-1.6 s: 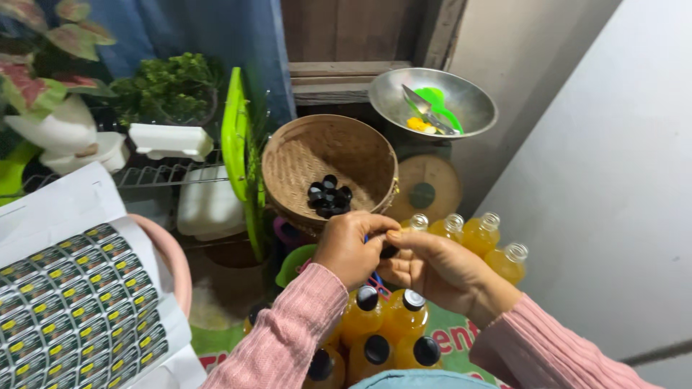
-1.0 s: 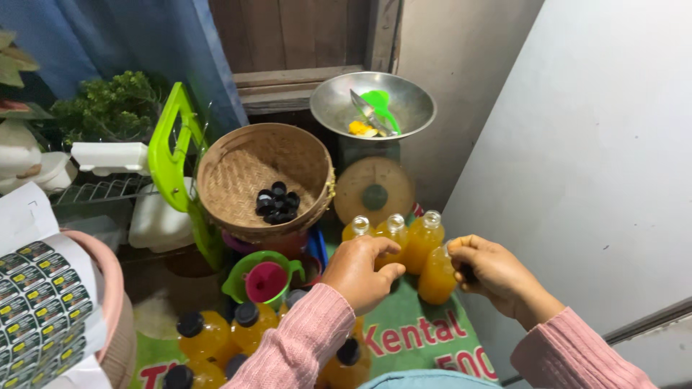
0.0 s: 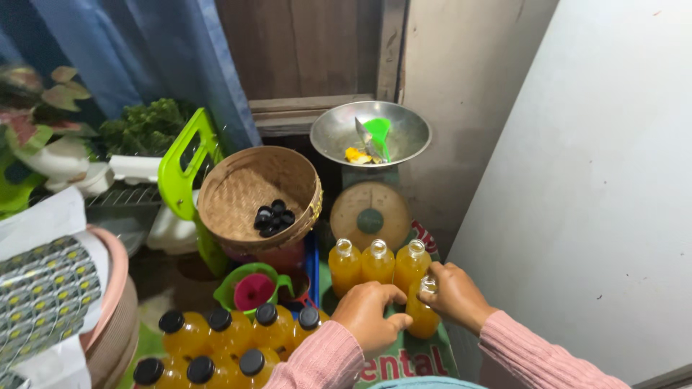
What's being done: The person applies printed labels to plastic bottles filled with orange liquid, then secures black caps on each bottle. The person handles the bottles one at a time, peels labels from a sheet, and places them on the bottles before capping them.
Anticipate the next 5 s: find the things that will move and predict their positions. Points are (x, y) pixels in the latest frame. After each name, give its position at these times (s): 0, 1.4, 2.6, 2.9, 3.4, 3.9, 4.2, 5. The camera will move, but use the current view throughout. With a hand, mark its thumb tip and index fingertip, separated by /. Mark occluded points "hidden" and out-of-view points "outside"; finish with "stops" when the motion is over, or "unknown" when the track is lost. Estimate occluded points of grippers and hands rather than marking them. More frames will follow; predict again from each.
plastic bottle of orange liquid: (423, 310) (385, 290) (382, 300) (385, 300) (387, 297) (389, 303) stops
black bottle cap: hidden (420, 236) (384, 256) (387, 257) (391, 254) (394, 263) (394, 268) (397, 268)
left hand: (408, 322)/(402, 305) (408, 324)/(387, 269) (399, 335)/(391, 281) (400, 338)/(391, 285) (403, 335)/(395, 278) (402, 343)/(394, 284) (405, 348)/(397, 291) (410, 346)/(401, 286)
right hand: (421, 294)/(429, 275) (422, 224)/(409, 214) (391, 264)/(378, 241) (379, 273)/(374, 244) (380, 264)/(375, 241) (412, 277)/(380, 254) (403, 280)/(381, 255) (391, 285)/(393, 237)

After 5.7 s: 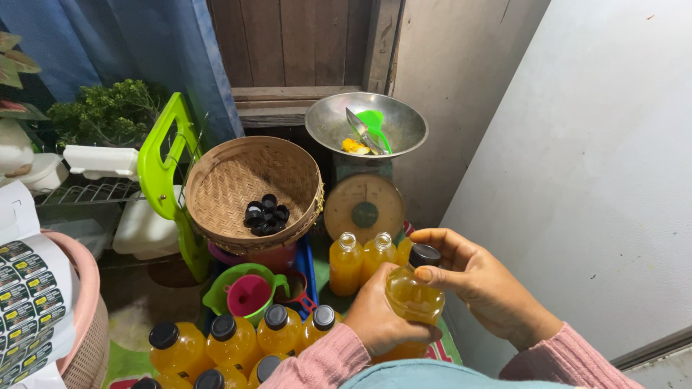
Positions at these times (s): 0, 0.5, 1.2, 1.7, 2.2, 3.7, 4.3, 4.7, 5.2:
plastic bottle of orange liquid: (414, 295) (408, 293) (408, 292) (408, 289) (406, 289) (396, 333) (394, 329) (396, 278) (411, 280)
black bottle cap: (424, 256) (416, 254) (416, 252) (417, 253) (417, 253) (414, 312) (411, 306) (415, 244) (425, 235)
left hand: (437, 338)/(415, 281) (432, 330)/(413, 273) (431, 328)/(412, 274) (431, 322)/(409, 276) (430, 322)/(408, 277) (352, 314)/(344, 296) (364, 317)/(346, 293) (425, 320)/(385, 246) (437, 320)/(424, 258)
right hand: (422, 271)/(411, 241) (426, 260)/(405, 238) (421, 259)/(409, 239) (416, 259)/(404, 240) (411, 259)/(403, 243) (404, 327)/(407, 302) (396, 318)/(402, 295) (394, 254)/(407, 238) (410, 250)/(406, 233)

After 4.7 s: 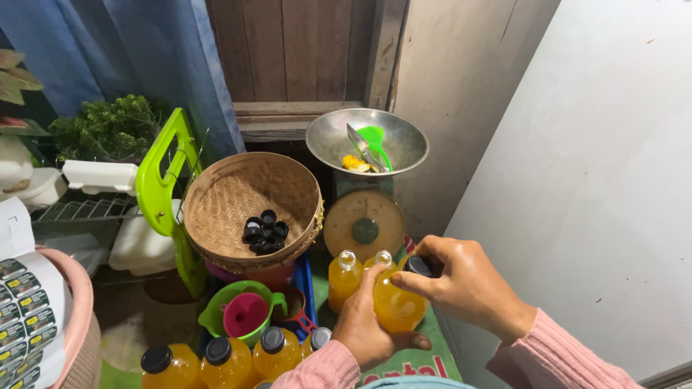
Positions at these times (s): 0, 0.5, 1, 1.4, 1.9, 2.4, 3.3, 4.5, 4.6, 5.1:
plastic bottle of orange liquid: (399, 303) (414, 306) (414, 314) (427, 319) (425, 327) (411, 339) (408, 352) (407, 356) stops
black bottle cap: (418, 268) (429, 262) (434, 270) (450, 281) (429, 304) (426, 329) (416, 330) stops
left hand: (429, 347)/(388, 268) (440, 350)/(427, 284) (439, 358)/(421, 295) (450, 360)/(426, 297) (451, 352)/(414, 297) (420, 349)/(408, 315) (422, 359)/(405, 324) (427, 363)/(405, 326) stops
right hand: (397, 278)/(411, 262) (413, 277)/(410, 258) (418, 285)/(412, 261) (437, 300)/(431, 269) (415, 320)/(419, 299) (416, 346)/(416, 324) (423, 346)/(405, 323) (425, 342)/(410, 322) stops

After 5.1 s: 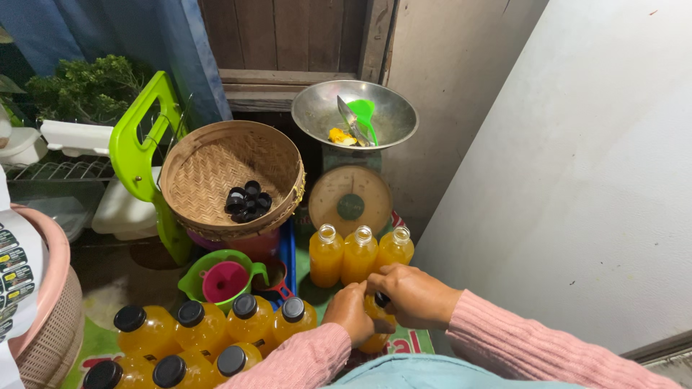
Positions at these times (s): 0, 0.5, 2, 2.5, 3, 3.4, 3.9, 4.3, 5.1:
black bottle cap: (382, 298) (406, 267) (395, 286) (387, 297) stops
left hand: (391, 333)/(377, 298) (389, 334)/(374, 290) (375, 323)/(369, 287) stops
right hand: (390, 310)/(376, 295) (399, 279)/(394, 259) (395, 298)/(390, 273) (392, 306)/(378, 288) (394, 308)/(378, 290) (388, 308)/(383, 286) (385, 308)/(390, 287) (398, 309)/(377, 289) (395, 307)/(378, 288)

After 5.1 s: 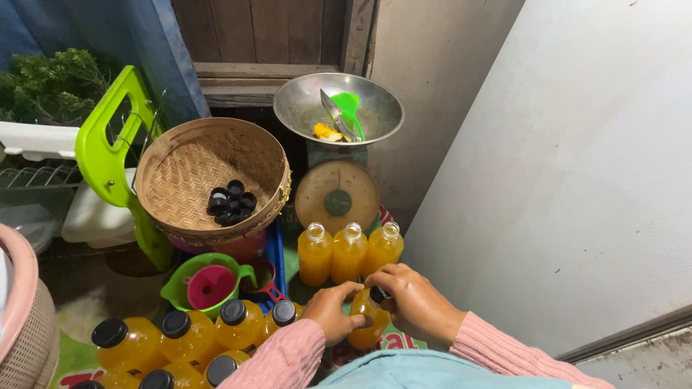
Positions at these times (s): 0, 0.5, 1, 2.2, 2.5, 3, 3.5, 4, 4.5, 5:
right hand: (385, 305)/(368, 287) (387, 305)/(368, 289) (380, 308)/(367, 289) (394, 300)/(370, 287) (388, 309)/(375, 283) (389, 309)/(370, 293) (383, 311)/(367, 292) (361, 310)/(390, 288) (373, 313)/(375, 286) (391, 310)/(369, 298)

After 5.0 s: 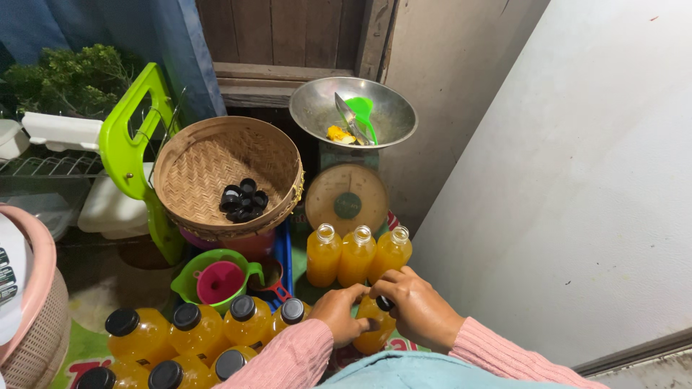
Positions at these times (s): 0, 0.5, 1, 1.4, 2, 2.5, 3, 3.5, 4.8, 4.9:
left hand: (377, 327)/(371, 294) (377, 329)/(368, 292) (377, 328)/(370, 292) (376, 329)/(369, 293) (377, 329)/(370, 295) (377, 328)/(370, 293) (376, 328)/(368, 291) (377, 328)/(371, 291) (328, 328)/(308, 300) (328, 329)/(306, 300)
right hand: (397, 313)/(375, 299) (376, 316)/(394, 297) (385, 314)/(380, 289) (386, 321)/(377, 286) (389, 318)/(379, 290) (387, 316)/(378, 288) (388, 332)/(377, 273) (390, 353)/(377, 283) (371, 308)/(373, 292) (370, 309)/(372, 295)

